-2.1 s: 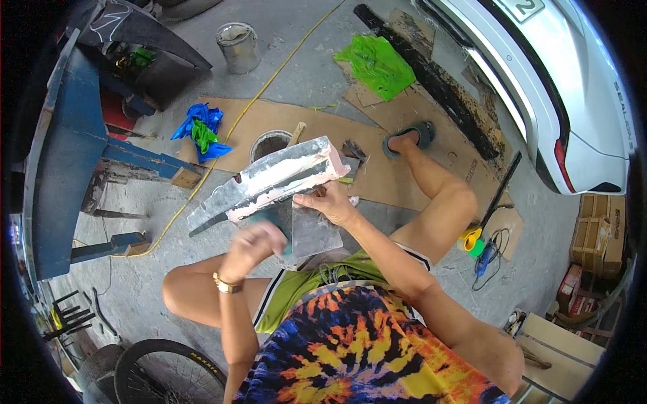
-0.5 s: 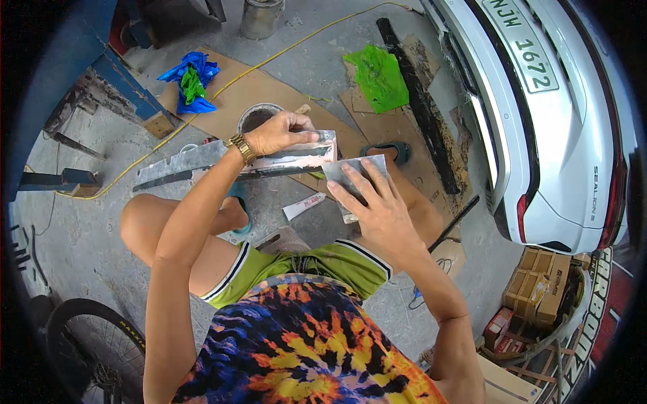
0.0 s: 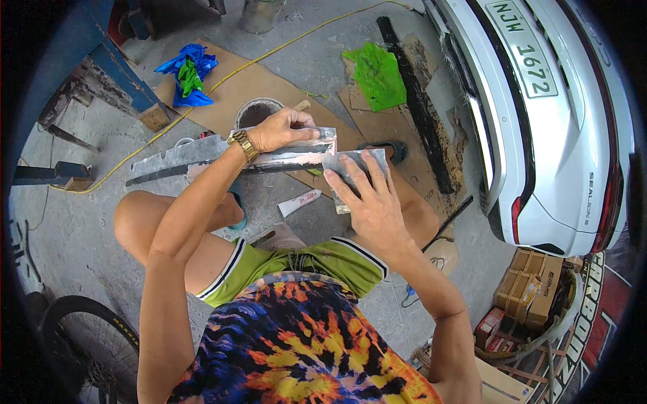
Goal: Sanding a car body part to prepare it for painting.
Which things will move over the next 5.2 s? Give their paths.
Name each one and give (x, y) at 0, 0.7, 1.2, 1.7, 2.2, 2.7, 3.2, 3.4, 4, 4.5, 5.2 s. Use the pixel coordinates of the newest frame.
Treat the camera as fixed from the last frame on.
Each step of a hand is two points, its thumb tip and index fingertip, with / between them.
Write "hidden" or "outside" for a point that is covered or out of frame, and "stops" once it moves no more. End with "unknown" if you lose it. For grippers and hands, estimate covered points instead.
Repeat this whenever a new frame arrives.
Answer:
long gray car body part with pink filler: (235, 159) (228, 163) (230, 159) (229, 158) (228, 159) (226, 162) (240, 152) (230, 148) (246, 179) (230, 176) (229, 177)
wide square metal scraper: (356, 176) (355, 158) (375, 176) (357, 174) (357, 172) (357, 153) (407, 146) (361, 159) (365, 156) (359, 197) (358, 202)
left hand: (318, 136)/(311, 141) (312, 136)/(304, 145) (313, 142)/(300, 140) (310, 140)/(297, 139) (314, 141)/(299, 139) (306, 145)/(306, 143) (289, 131)/(275, 135) (253, 118)/(238, 125) (287, 155)/(278, 163) (302, 167)/(298, 167) (309, 170)/(304, 170)
right hand: (353, 199)/(330, 174) (357, 177)/(333, 153) (381, 197)/(364, 167) (361, 201)/(334, 171) (361, 196)/(334, 167) (357, 175)/(335, 150) (412, 151)/(407, 134) (378, 155)/(365, 147) (367, 147)/(369, 129) (358, 220)/(339, 193) (353, 226)/(338, 193)

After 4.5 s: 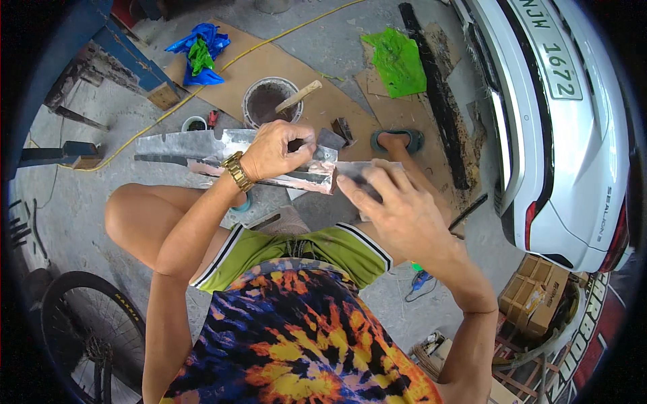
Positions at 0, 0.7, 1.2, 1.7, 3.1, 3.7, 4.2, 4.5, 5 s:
long gray car body part with pink filler: (233, 157) (232, 158) (233, 158) (249, 156) (232, 127) (235, 138) (242, 142) (238, 148) (245, 143)
wide square metal scraper: (368, 187) (377, 191) (396, 154) (391, 149) (285, 146) (277, 166) (277, 169) (276, 171) (350, 181)
left hand: (310, 150)/(306, 149) (317, 154)/(312, 153) (315, 143)/(318, 145) (302, 136)/(286, 141) (259, 79)/(246, 95) (269, 94)/(247, 108) (275, 100)/(251, 111) (280, 107)/(258, 118) (290, 102)/(266, 117)
right hand: (366, 211)/(346, 181) (359, 217)/(346, 181) (378, 180)/(367, 146) (415, 150)/(406, 139) (328, 153)/(323, 129) (318, 169)/(309, 141) (315, 173)/(311, 144) (313, 175)/(311, 146) (366, 175)/(359, 155)

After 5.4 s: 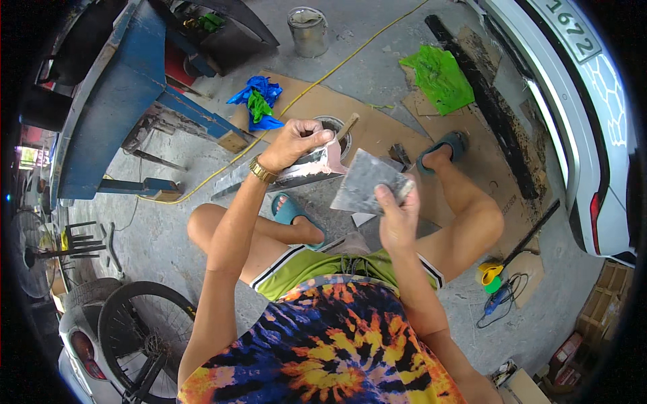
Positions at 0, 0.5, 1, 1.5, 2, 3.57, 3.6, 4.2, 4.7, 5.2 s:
long gray car body part with pink filler: (293, 172) (284, 177) (319, 138) (284, 152) (268, 160) (265, 169) stops
wide square metal scraper: (370, 185) (347, 181) (395, 232) (394, 243) (394, 243) (394, 243) (394, 243) (394, 243) (394, 243) hidden
small dark sanding block: (400, 156) (400, 156) (400, 156) (398, 154) (393, 160) (315, 129) (316, 133) (318, 138) (373, 146) (344, 110)
open filler can with wooden stick: (332, 136) (332, 136) (332, 136) (332, 136) (332, 136) (332, 136) (332, 136) (332, 136) (332, 136) (314, 124)
left hand: (330, 134)/(315, 149) (338, 136)/(322, 149) (339, 106)/(326, 119) (319, 128)/(308, 138) (316, 129)/(310, 125) (322, 169)/(318, 134) (322, 169)/(317, 134) (321, 169)/(316, 134) (314, 175)/(312, 140) (317, 180)/(317, 143)
right hand: (380, 189)/(386, 178) (362, 182)/(369, 175) (391, 213)/(394, 205) (402, 167)/(404, 163) (405, 172)/(402, 171) (324, 159)/(320, 136) (323, 159)/(320, 135) (327, 168)/(326, 144) (379, 149)/(379, 140) (338, 106)/(334, 112)

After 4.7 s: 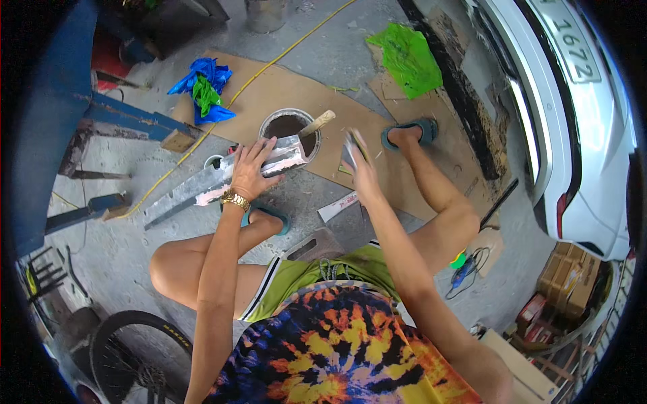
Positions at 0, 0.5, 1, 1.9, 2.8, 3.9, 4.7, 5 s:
long gray car body part with pink filler: (224, 179) (228, 181) (255, 140) (242, 150) (242, 148) (257, 142) (251, 142) (258, 140)
small dark sanding block: (353, 150) (329, 100) (446, 119) (398, 67) (397, 64) (420, 63) (389, 64) (417, 82)
open filler can with wooden stick: (289, 135) (276, 117) (285, 102) stops
left hand: (279, 178)/(275, 139) (284, 184)/(283, 143) (316, 138)/(313, 99) (315, 138)/(311, 104) (313, 139)/(311, 103) (313, 131)/(304, 96) (308, 130)/(304, 97) (313, 129)/(303, 97)
right hand: (355, 148)/(352, 136) (303, 95)/(296, 99) (372, 135)/(376, 119) (330, 124)/(334, 103) (328, 120)/(333, 99) (342, 114)/(358, 95) (322, 106)/(340, 95) (363, 116)/(362, 117)

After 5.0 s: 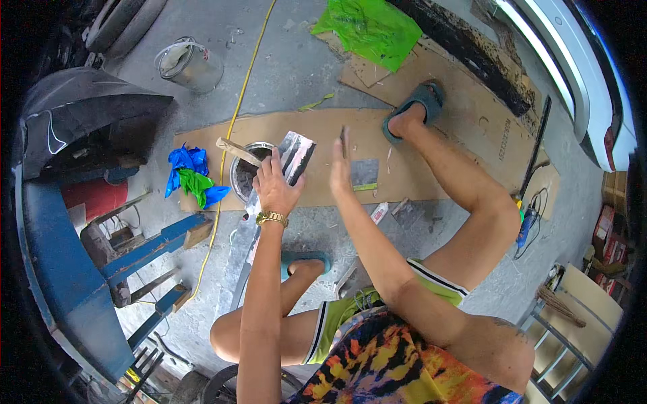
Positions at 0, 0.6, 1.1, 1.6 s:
small dark sanding block: (344, 143) (318, 143) (317, 124) (309, 151)
right hand: (344, 136)/(348, 130) (301, 151)/(317, 137) (308, 139)/(311, 114) (304, 164)/(298, 136)

